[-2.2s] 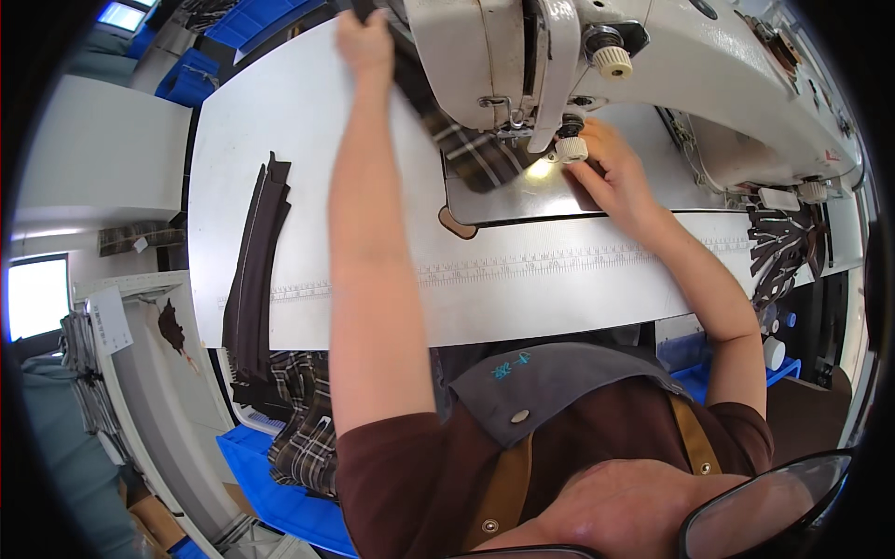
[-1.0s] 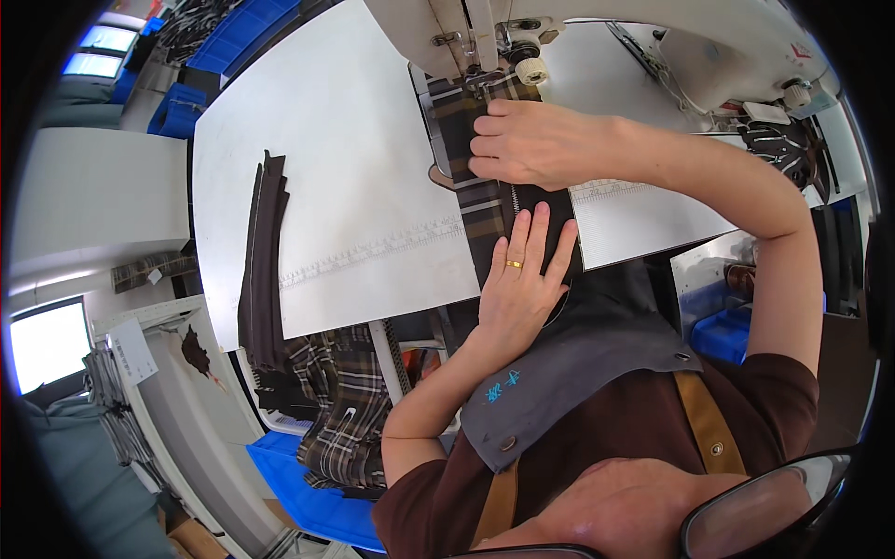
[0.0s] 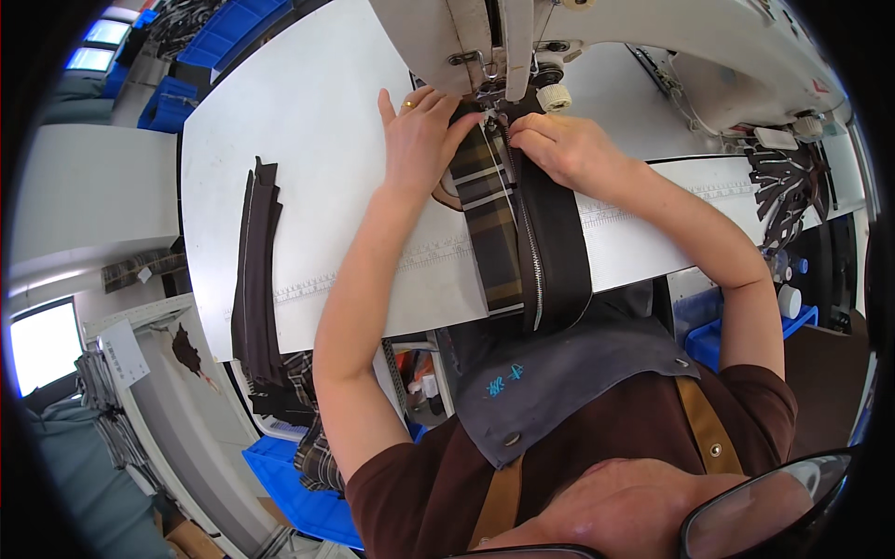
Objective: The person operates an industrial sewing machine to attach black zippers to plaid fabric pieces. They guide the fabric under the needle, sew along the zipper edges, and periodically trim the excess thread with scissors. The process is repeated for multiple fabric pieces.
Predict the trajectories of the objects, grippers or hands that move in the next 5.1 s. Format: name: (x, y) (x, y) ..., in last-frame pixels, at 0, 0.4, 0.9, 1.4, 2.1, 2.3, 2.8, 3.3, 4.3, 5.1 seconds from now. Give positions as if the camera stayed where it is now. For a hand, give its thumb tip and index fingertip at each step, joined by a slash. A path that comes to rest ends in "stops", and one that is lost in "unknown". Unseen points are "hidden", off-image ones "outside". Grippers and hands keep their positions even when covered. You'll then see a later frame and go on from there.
plaid fabric panel with zipper: (520, 221) (521, 218) (520, 217) (522, 215) (521, 220) (523, 216) (523, 198) (526, 194) (529, 228) (526, 222)
dark brown fabric strip: (248, 266) (248, 266) (248, 266) (248, 266) (248, 266) (248, 266) (248, 266) (246, 274) (473, 247) (469, 237)
left hand: (472, 117)/(460, 102) (490, 147)/(492, 129) (490, 152)/(485, 129) (491, 151)/(486, 129) (490, 162)/(490, 138) (491, 154)/(491, 134) (432, 173)/(423, 157) (256, 248)/(255, 245) (463, 184)/(485, 145) (468, 159)/(486, 131)
right hand: (528, 151)/(525, 144) (525, 147)/(524, 142) (530, 149)/(526, 141) (530, 147)/(525, 140) (514, 168)/(501, 143) (517, 168)/(503, 141) (528, 157)/(510, 135) (528, 155)/(511, 133) (516, 175)/(507, 142) (518, 179)/(508, 145)

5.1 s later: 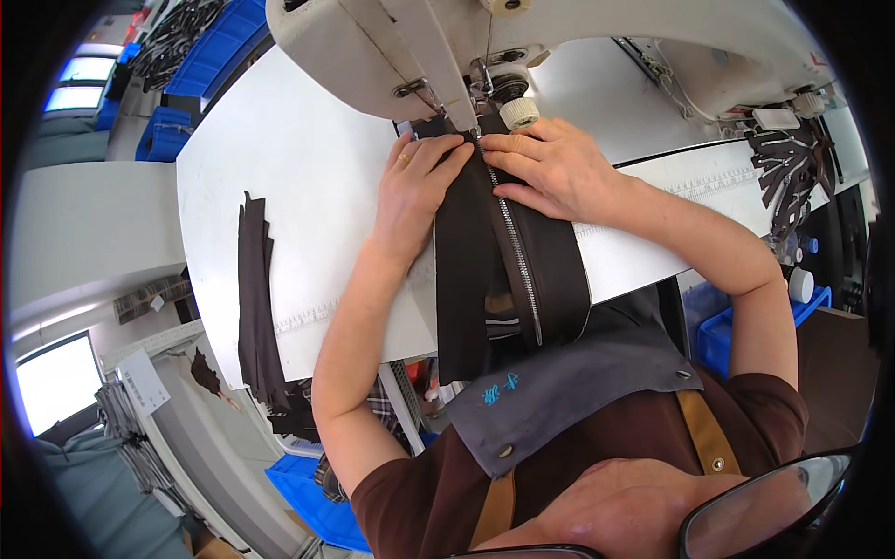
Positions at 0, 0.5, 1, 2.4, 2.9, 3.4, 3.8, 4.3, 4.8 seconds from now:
left hand: (451, 175)/(467, 144) (454, 178)/(465, 139) (472, 198)/(481, 151) (461, 184)/(476, 142) (471, 187)/(476, 146) (476, 190)/(473, 145) (478, 188)/(477, 145) (456, 182)/(478, 143) (457, 189)/(483, 150)
right hand: (505, 190)/(491, 155) (501, 193)/(494, 158) (507, 172)/(484, 117) unknown

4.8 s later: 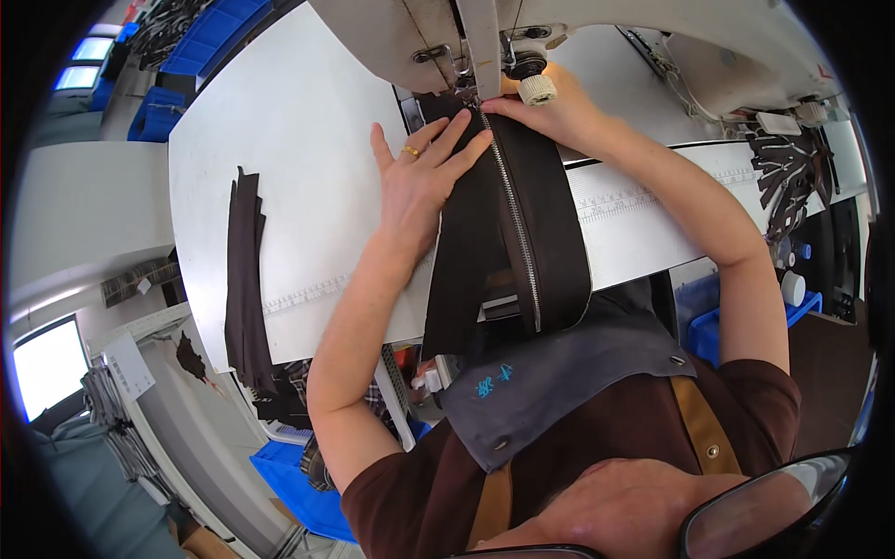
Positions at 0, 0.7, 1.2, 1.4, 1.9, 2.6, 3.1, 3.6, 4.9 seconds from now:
dark brown fabric strip: (463, 233) (467, 235) (464, 235) (459, 228) (458, 228) (482, 232) (480, 236) (481, 235) (483, 223)
left hand: (457, 171)/(487, 133) (488, 179)/(483, 133) (483, 173)/(481, 125) (476, 165)/(478, 121) (470, 161)/(481, 122) (508, 323)/(511, 289) (507, 318)/(507, 286) (499, 312)/(503, 290) (479, 290)/(508, 273)
right hand: (486, 108)/(491, 96) (488, 109)/(500, 92) (491, 101)/(498, 86) (512, 107)/(497, 86) (532, 120)/(494, 101) (567, 284)/(543, 251) (557, 298)/(534, 276) (556, 304)/(532, 280) (563, 307)/(531, 285)

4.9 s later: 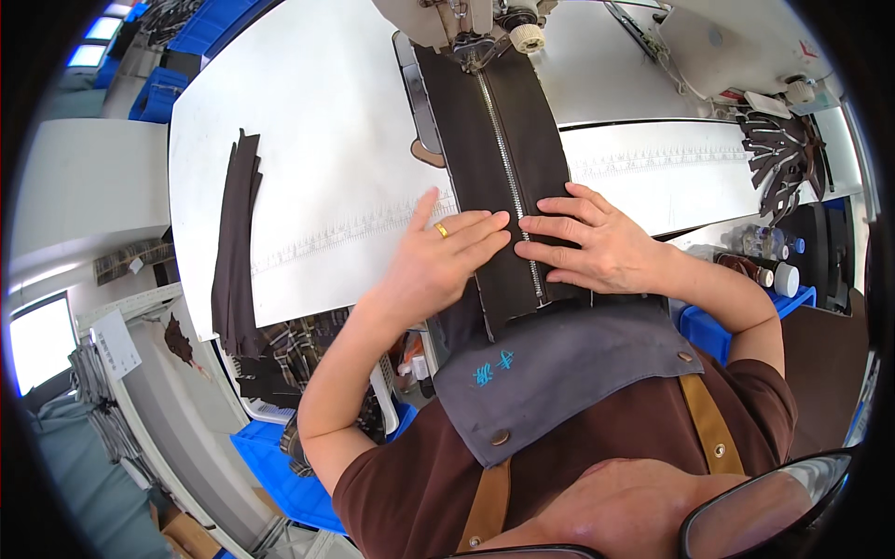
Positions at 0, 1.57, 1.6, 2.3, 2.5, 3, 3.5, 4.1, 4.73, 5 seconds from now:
plaid fabric panel with zipper: (513, 179) (506, 147) (506, 144) (507, 144) (503, 136) (500, 140) (487, 142) (431, 113) (495, 140) (482, 137)
dark brown fabric strip: (475, 184) (471, 142) (471, 136) (440, 79) (440, 75) (457, 90) (443, 89) (440, 96) (444, 91) (442, 89)
left hand: (469, 252)/(499, 235) (483, 139)/(473, 101) (482, 138)/(472, 101) (471, 125)/(470, 100) (465, 118)/(468, 92) (461, 98)/(456, 82) (457, 83)/(455, 73) (451, 78)/(453, 75) (459, 85)/(459, 81) (457, 86)/(456, 80)
right hand: (554, 274)/(522, 247) (549, 208)/(515, 186) (547, 202)/(513, 181) (516, 112)/(487, 102) (522, 86)/(505, 68) (484, 87)/(476, 76) (484, 88)/(488, 85) (448, 131)/(434, 120) (496, 97)/(497, 78) (512, 119)/(510, 111)

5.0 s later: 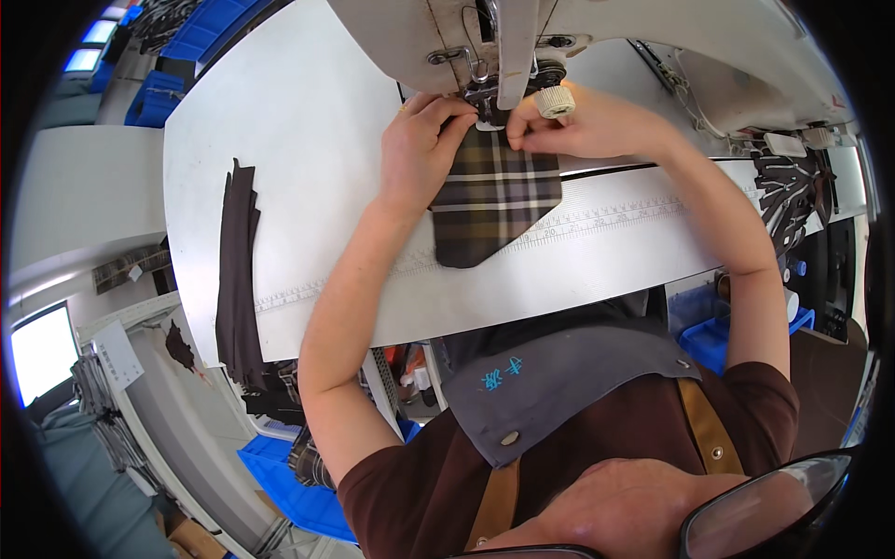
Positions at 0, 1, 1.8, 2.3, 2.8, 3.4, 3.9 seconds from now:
dark brown fabric strip: (450, 120) (451, 117) (456, 102) (449, 102) (457, 100) stops
left hand: (467, 118)/(465, 110) (472, 113)/(470, 108) (462, 129)/(471, 116) (459, 136)/(479, 121) (453, 124)/(473, 112) (454, 123)/(474, 111) (446, 116)/(454, 100)
right hand: (525, 158)/(522, 146) (514, 191)/(499, 150) (517, 230)/(489, 199) (534, 132)/(494, 120) (528, 127)/(491, 113) (520, 124)/(501, 101) (523, 133)/(502, 103)

